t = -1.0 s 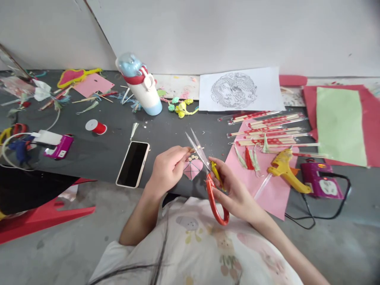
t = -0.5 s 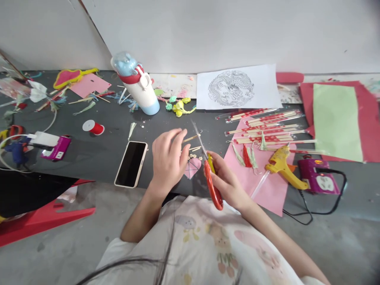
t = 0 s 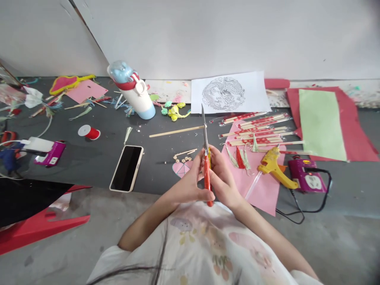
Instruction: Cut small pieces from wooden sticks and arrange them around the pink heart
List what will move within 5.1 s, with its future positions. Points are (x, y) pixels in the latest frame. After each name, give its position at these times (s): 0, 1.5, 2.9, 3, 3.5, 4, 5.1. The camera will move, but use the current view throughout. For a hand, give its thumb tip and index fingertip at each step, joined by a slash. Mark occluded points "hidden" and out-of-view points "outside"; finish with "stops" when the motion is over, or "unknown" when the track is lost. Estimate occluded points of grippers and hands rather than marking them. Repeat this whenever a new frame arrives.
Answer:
red and yellow handled scissors: (207, 155) (219, 159) (212, 175) (212, 175) (213, 174) stops
long wooden stick: (177, 131) (191, 138) (193, 151) (194, 151) (194, 152) (193, 152) (196, 149)
left hand: (218, 200)/(211, 147) (196, 159)/(198, 152) (190, 153)/(198, 156) (190, 153)/(198, 156) (189, 154)/(197, 158) (190, 154)/(195, 160) (196, 152)/(200, 150)
right hand: (203, 167)/(207, 145) (215, 171)/(219, 149) (213, 188)/(211, 163) (212, 187)/(210, 165) (213, 186)/(211, 163) (213, 187)/(209, 166) (212, 183)/(210, 162)

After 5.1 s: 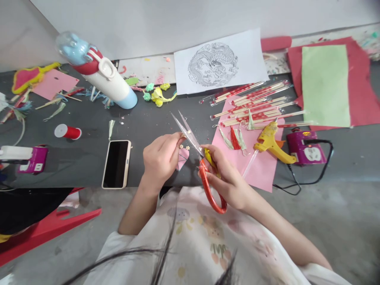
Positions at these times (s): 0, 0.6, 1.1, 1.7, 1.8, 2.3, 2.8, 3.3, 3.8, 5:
long wooden stick: (181, 137) (182, 137) (183, 137) (185, 135) (185, 133) (184, 134) (183, 135) (182, 136) (182, 134) (188, 142)
left hand: (181, 141)/(185, 138) (182, 140)/(185, 146) (183, 140)/(185, 149) (185, 138)/(186, 147) (184, 137)/(187, 142) (182, 137)/(185, 136) (180, 139)/(185, 141) (180, 139)/(181, 149) (181, 139)/(179, 149) (186, 144)/(185, 153)
right hand: (202, 172)/(199, 149) (202, 172)/(199, 150) (202, 171)/(200, 149) (205, 170)/(201, 151) (205, 168)/(200, 151) (209, 169)/(202, 164) (208, 171)/(198, 156) (206, 170)/(196, 157) (203, 166)/(196, 156) (201, 168)/(195, 154)

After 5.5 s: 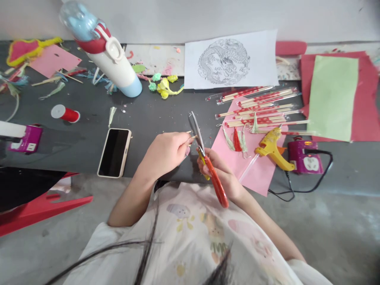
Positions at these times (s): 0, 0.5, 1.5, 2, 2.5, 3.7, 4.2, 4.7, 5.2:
left hand: (190, 141)/(183, 152) (193, 140)/(190, 140) (187, 139)/(191, 139) (186, 138)/(186, 141) (188, 137)/(187, 143) (186, 137)/(188, 137) (186, 137)/(189, 134) (190, 143)/(195, 138) (192, 146)/(196, 140)

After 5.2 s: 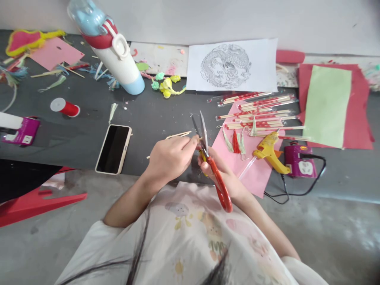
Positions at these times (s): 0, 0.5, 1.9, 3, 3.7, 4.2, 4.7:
red and yellow handled scissors: (209, 158) (209, 156) (208, 155) (216, 152) (213, 153) stops
long wooden stick: (198, 139) (196, 136) (197, 136) (196, 128) (197, 131) (196, 131) (195, 134)
left hand: (193, 145)/(197, 139) (190, 139)/(195, 139) (190, 143)/(190, 146) (197, 129)/(193, 140) (199, 131)/(196, 142) (198, 132)/(191, 145) (195, 135)/(188, 147)
right hand: (202, 161)/(195, 153) (201, 160)/(195, 152) (199, 160)/(199, 158) (209, 162)/(203, 148) (206, 162)/(204, 157) (207, 156)/(201, 156) (209, 159)/(202, 160)

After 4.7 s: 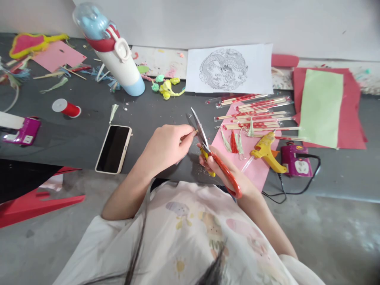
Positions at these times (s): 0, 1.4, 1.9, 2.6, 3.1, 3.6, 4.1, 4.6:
red and yellow handled scissors: (210, 153) (212, 144) (214, 145) (216, 140) (214, 140) (210, 137) (217, 141) (216, 145)
long wooden stick: (194, 133) (185, 121) (186, 125) (190, 124) (189, 123) (184, 114) (201, 115) (203, 121)
left hand: (194, 134)/(187, 146) (222, 173)/(210, 130) unknown
right hand: (207, 157)/(200, 158) (201, 147)/(204, 132) (203, 150)/(206, 135) (207, 149)/(207, 135) (206, 147)/(206, 136) (198, 147)/(203, 133) (206, 153)/(208, 135) (212, 155)/(206, 138)

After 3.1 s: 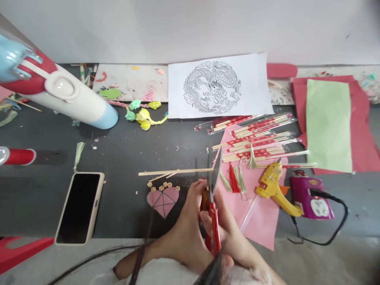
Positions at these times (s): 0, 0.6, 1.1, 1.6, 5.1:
red and yellow handled scissors: (211, 201) (205, 201) (214, 206) (214, 220) hidden
long wooden stick: (176, 172) (166, 170) (188, 186) (192, 191) hidden
left hand: (235, 269)/(209, 183) (227, 280)/(200, 179) (183, 199)/(190, 186) (185, 199)/(189, 189) unknown
right hand: (200, 209)/(200, 189) (189, 223)/(196, 183) (202, 231)/(202, 192) (210, 249)/(199, 202) unknown

